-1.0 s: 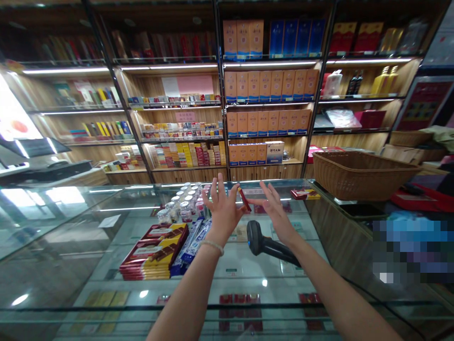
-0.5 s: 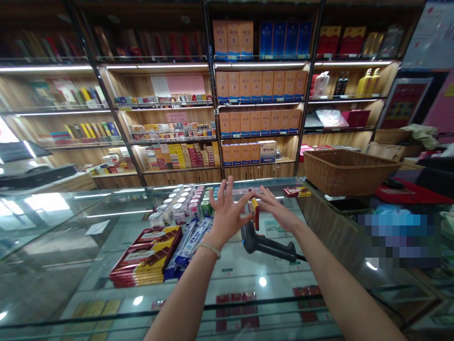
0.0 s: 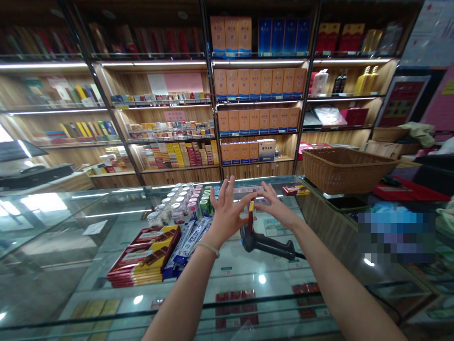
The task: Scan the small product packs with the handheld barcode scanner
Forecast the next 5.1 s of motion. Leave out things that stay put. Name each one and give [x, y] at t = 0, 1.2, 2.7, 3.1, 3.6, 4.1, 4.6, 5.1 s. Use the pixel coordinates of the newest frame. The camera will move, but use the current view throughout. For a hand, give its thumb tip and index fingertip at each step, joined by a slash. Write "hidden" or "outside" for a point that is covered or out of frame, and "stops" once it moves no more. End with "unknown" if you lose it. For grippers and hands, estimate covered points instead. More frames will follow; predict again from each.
red and yellow snack pack: [251, 215] [247, 200] [246, 202] [239, 200] stops
black handheld barcode scanner: [263, 243] [263, 243] [263, 243] [263, 243] [263, 243] [259, 238] [268, 225] [267, 231]
left hand: [253, 214]/[253, 194] [244, 211]/[233, 188] [241, 214]/[238, 191] [239, 211]/[235, 192] [237, 211]/[234, 193] stops
right hand: [252, 205]/[250, 196] [259, 195]/[261, 197] [257, 210]/[254, 191] [252, 214]/[246, 191] [258, 251]/[256, 223] [262, 246]/[261, 236] [268, 236]/[270, 223] [270, 243]/[270, 228]

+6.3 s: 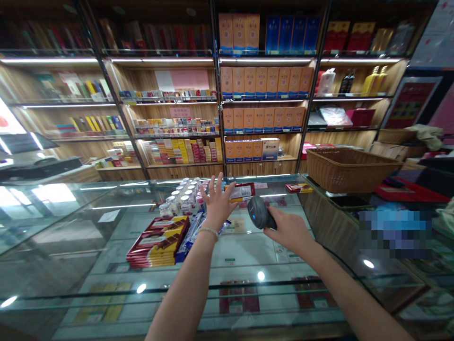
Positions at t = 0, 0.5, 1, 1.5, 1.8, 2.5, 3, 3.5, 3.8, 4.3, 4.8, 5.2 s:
red and yellow snack pack: [238, 192] [237, 193] [237, 193] [238, 193] [237, 192] [243, 193] [247, 193] [248, 191] [246, 192] [246, 193] [251, 200] [247, 196]
black handheld barcode scanner: [265, 217] [259, 221] [259, 225] [263, 228] stops
right hand: [268, 225]/[268, 216] [260, 229]/[259, 218] [258, 232]/[259, 222] [258, 237]/[257, 217] [258, 227]/[259, 199] [261, 193]/[262, 188] [260, 193]/[259, 195] [259, 190]/[260, 196] [254, 194]/[255, 199] [262, 187]/[259, 184] [254, 192]/[250, 192] [257, 193]/[257, 193]

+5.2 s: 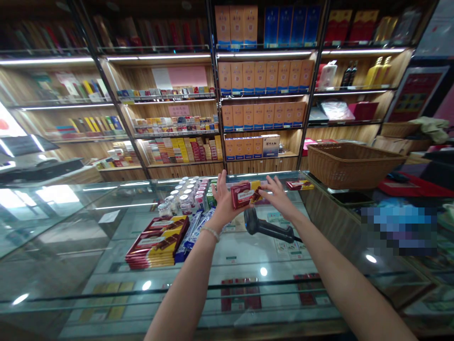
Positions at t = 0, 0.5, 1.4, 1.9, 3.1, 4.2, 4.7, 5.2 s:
red and yellow snack pack: [246, 194] [249, 186] [249, 184] [250, 182] [295, 169] [306, 168] [304, 170] [300, 174]
left hand: [254, 206]/[245, 185] [246, 199]/[229, 175] [238, 195]/[230, 177] [240, 195]/[232, 176] [281, 181]/[272, 169] [298, 177]/[287, 168] [296, 178]/[286, 172] [295, 181]/[285, 175]
right hand: [257, 191]/[256, 191] [263, 183]/[262, 186] [257, 193]/[264, 181] [263, 188]/[266, 173] [300, 176]/[300, 166] [311, 174]/[311, 168] [309, 175]/[309, 168] [307, 178]/[306, 171]

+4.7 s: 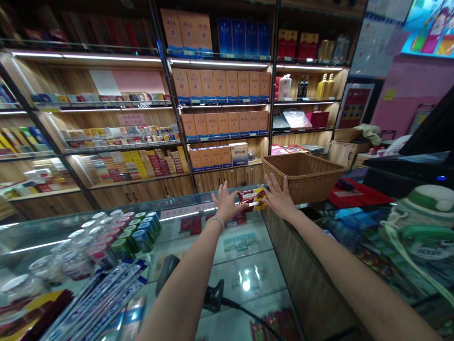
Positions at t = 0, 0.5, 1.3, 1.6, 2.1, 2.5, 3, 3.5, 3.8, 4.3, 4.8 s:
red and yellow snack pack: [253, 196] [251, 199] [250, 203] [250, 202] [253, 209] stops
right hand: [263, 198]/[263, 189] [262, 200]/[261, 191] [262, 204]/[261, 197] [261, 205]/[261, 196] [261, 206]/[259, 194] [251, 204]/[250, 191] [217, 211]/[215, 192] [187, 229]/[188, 207] [172, 247]/[177, 222] [157, 268]/[164, 240] [120, 294]/[140, 259]

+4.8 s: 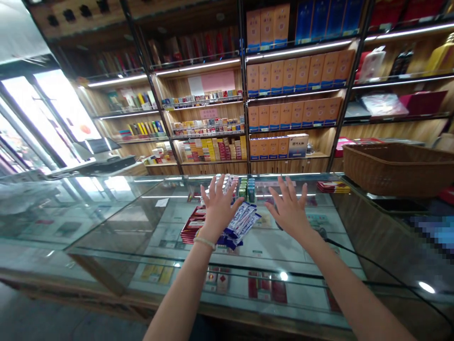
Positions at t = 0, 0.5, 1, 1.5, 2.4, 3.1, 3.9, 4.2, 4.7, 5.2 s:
red and yellow snack pack: [195, 224] [195, 224] [195, 224] [195, 224] [206, 226] [222, 206] [267, 179] [275, 174] [276, 178] [280, 182]
left hand: [241, 198]/[236, 183] [211, 205]/[206, 192] [193, 216]/[188, 204] [192, 232]/[184, 219] [194, 234]/[190, 226] [213, 213]/[203, 208] [261, 187]/[249, 181] [270, 180]/[259, 175] [271, 183]/[260, 178] [274, 187]/[264, 180]
right hand: [266, 202]/[269, 189] [244, 211]/[250, 198] [221, 226]/[231, 210] [212, 234]/[223, 219] [214, 233]/[221, 222] [234, 214]/[239, 200] [282, 187]/[285, 175] [291, 180]/[292, 170] [291, 183]/[293, 175] [295, 180]/[293, 182]

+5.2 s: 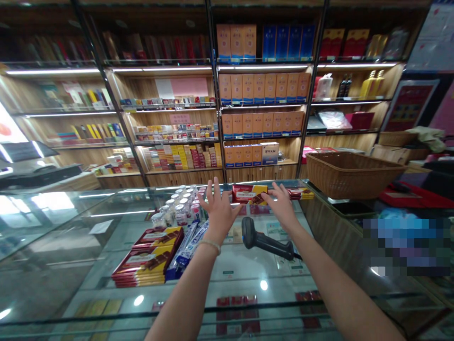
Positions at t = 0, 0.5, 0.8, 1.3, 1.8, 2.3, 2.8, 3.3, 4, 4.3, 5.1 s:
red and yellow snack pack: [250, 195] [251, 196] [252, 197] [246, 200] [249, 210] [251, 212] [249, 204] [254, 197] [252, 199] [248, 200] [243, 201]
left hand: [241, 202]/[231, 194] [248, 208]/[243, 183] [247, 207]/[243, 187] [242, 204]/[238, 187] [249, 209]/[247, 190] [254, 214]/[252, 194] [254, 216]/[246, 189] [249, 212]/[236, 182] [245, 212]/[243, 190] [242, 213]/[240, 192] [238, 214]/[237, 194]
right hand: [263, 193]/[262, 195] [264, 192]/[262, 195] [260, 192]/[260, 196] [258, 196]/[246, 199] [257, 197]/[255, 191] [256, 201]/[254, 197] [260, 196]/[258, 200] [266, 191]/[266, 196] [262, 194]/[262, 197] [258, 196]/[260, 198] [254, 249]/[260, 223]

